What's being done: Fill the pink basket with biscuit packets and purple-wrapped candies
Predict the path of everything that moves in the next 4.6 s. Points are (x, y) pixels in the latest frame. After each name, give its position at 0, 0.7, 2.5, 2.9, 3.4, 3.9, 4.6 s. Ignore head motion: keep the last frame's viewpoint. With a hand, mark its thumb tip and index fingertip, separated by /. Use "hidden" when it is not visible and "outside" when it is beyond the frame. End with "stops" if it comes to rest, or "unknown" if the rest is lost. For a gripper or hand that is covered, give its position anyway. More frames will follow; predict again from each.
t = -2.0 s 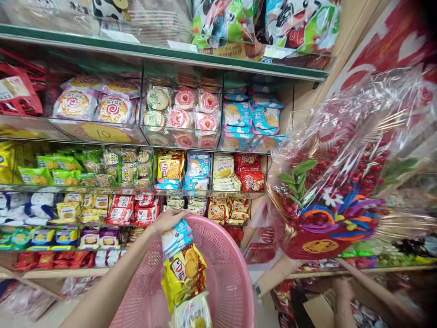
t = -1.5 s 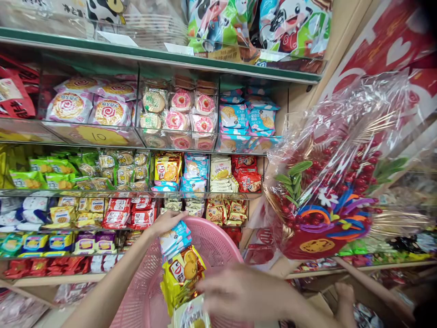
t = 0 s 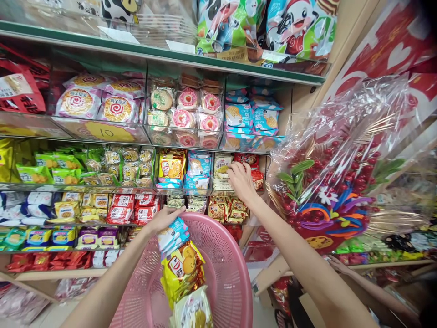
pink plastic basket: (186, 282) (186, 284) (188, 278) (189, 276) (189, 276) (191, 271) (193, 272)
cream digestive biscuit packet: (223, 167) (199, 303) (197, 306) (196, 303) (195, 302) (196, 300) (198, 300)
cream digestive biscuit packet: hidden (223, 164) (223, 164) (223, 164) (220, 165) (222, 164) (236, 246)
left hand: (185, 210)/(182, 218) (187, 210)/(183, 219) (187, 213)/(180, 224) (181, 215)/(175, 226) (181, 215)/(174, 225) (185, 213)/(179, 222) (189, 212)/(186, 220)
right hand: (232, 176)/(227, 173) (203, 305)/(203, 294) outside (230, 168)/(225, 159) (229, 167)/(223, 157) (231, 172)/(227, 170) (241, 240)/(232, 237)

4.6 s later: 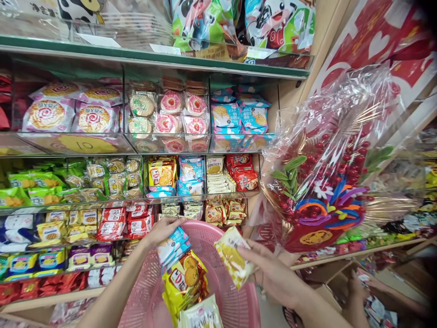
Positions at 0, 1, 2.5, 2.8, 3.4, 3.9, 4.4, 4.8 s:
pink plastic basket: (193, 287) (187, 299) (190, 292) (188, 300) (188, 294) (188, 290) (185, 291) (186, 293)
cream digestive biscuit packet: (234, 256) outside (200, 321) outside (199, 325) (198, 319) (195, 319) (197, 322)
left hand: (184, 222)/(182, 230) (183, 222)/(178, 231) (184, 222)/(180, 233) (182, 224)/(178, 234) (182, 223)/(178, 233) (179, 223)/(175, 233) (175, 224)/(171, 235) (178, 223)/(175, 232)
right hand: (239, 249)/(230, 246) outside/(207, 309) outside/(204, 296) outside/(205, 288) outside/(206, 281) (221, 169)/(215, 159) (220, 168)/(217, 162) (224, 174)/(222, 171)

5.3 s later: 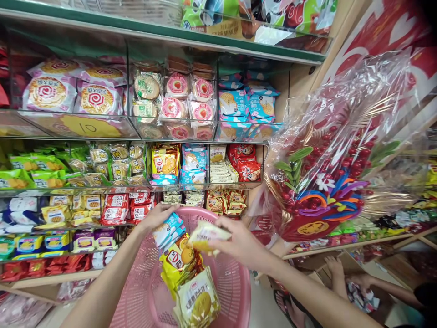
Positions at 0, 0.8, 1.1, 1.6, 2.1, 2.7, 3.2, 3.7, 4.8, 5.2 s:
pink plastic basket: (184, 275) (188, 273) (190, 271) (193, 269) (194, 266) (196, 260) (197, 256) (195, 258) (189, 265) (191, 269)
cream digestive biscuit packet: (208, 237) (200, 296) (201, 293) (196, 293) (200, 290) (204, 281) (206, 277) (203, 280) (198, 287) (199, 291)
left hand: (179, 208)/(176, 216) (183, 209)/(181, 216) (184, 210)/(181, 217) (186, 210)/(182, 218) (187, 209)/(183, 218) (187, 208)/(186, 214) (188, 208)/(186, 214) (187, 207)/(185, 215) (178, 212)/(174, 222) (179, 212)/(176, 222)
right hand: (210, 243)/(214, 237) (199, 303)/(199, 277) (203, 302)/(203, 275) (197, 306)/(185, 294) (202, 298)/(190, 286) (213, 288)/(213, 256) (218, 284)/(217, 254) (214, 299)/(212, 261) (222, 156)/(213, 145) (223, 159)/(219, 158)

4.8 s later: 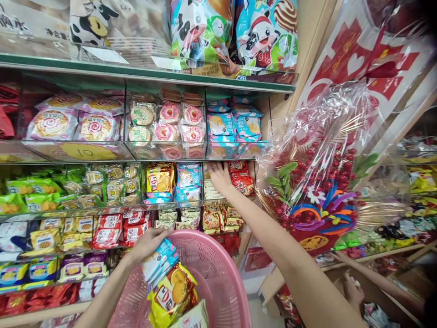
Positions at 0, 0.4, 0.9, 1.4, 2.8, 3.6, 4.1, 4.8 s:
pink plastic basket: (183, 292) (185, 297) (186, 300) (186, 299) outside (160, 321) (157, 327) (156, 327)
cream digestive biscuit packet: (193, 319) (193, 325) outside outside hidden hidden hidden hidden
cream digestive biscuit packet: (208, 170) (209, 172) (213, 181) (206, 262) outside outside stops
left hand: (172, 232)/(168, 243) (173, 233)/(170, 243) (178, 229)/(176, 238) (182, 226)/(178, 235) (175, 231)/(166, 243) (155, 235)/(148, 248) (141, 248)/(136, 261) (141, 246)/(134, 261)
right hand: (215, 172)/(207, 162) (217, 175)/(213, 174) (225, 184)/(222, 183) (209, 269)/(199, 258) outside/(181, 313) outside (174, 183)/(175, 182) (171, 181)/(172, 184)

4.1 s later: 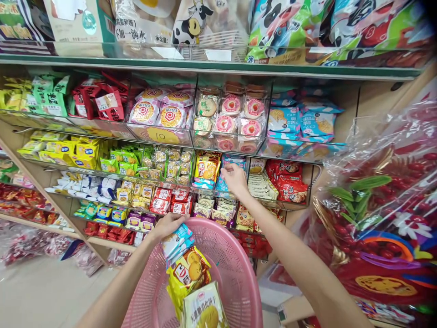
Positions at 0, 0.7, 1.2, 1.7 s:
pink plastic basket: (195, 284) (195, 284) (195, 288) (204, 286)
cream digestive biscuit packet: (204, 310) (206, 309) (209, 312) (216, 313)
yellow biscuit packet: (206, 169) (208, 170) (222, 172) (205, 261)
left hand: (187, 219)/(182, 228) (188, 217)/(181, 227) (191, 216)/(187, 224) (204, 214)/(199, 222)
right hand: (222, 171)/(223, 170) (218, 169)/(218, 171) (233, 169)/(234, 171) (215, 247)/(218, 248)

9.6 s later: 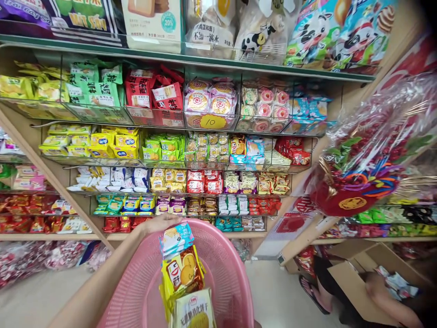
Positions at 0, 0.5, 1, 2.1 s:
pink plastic basket: (179, 286) (185, 282) (187, 277) (171, 239)
cream digestive biscuit packet: (194, 313) (196, 310) (197, 304) (177, 254)
yellow biscuit packet: (182, 270) (185, 274) (186, 271) (169, 234)
left hand: (184, 221)/(186, 227) (188, 225)/(186, 232) (191, 222)/(187, 230) (172, 198)/(169, 206)

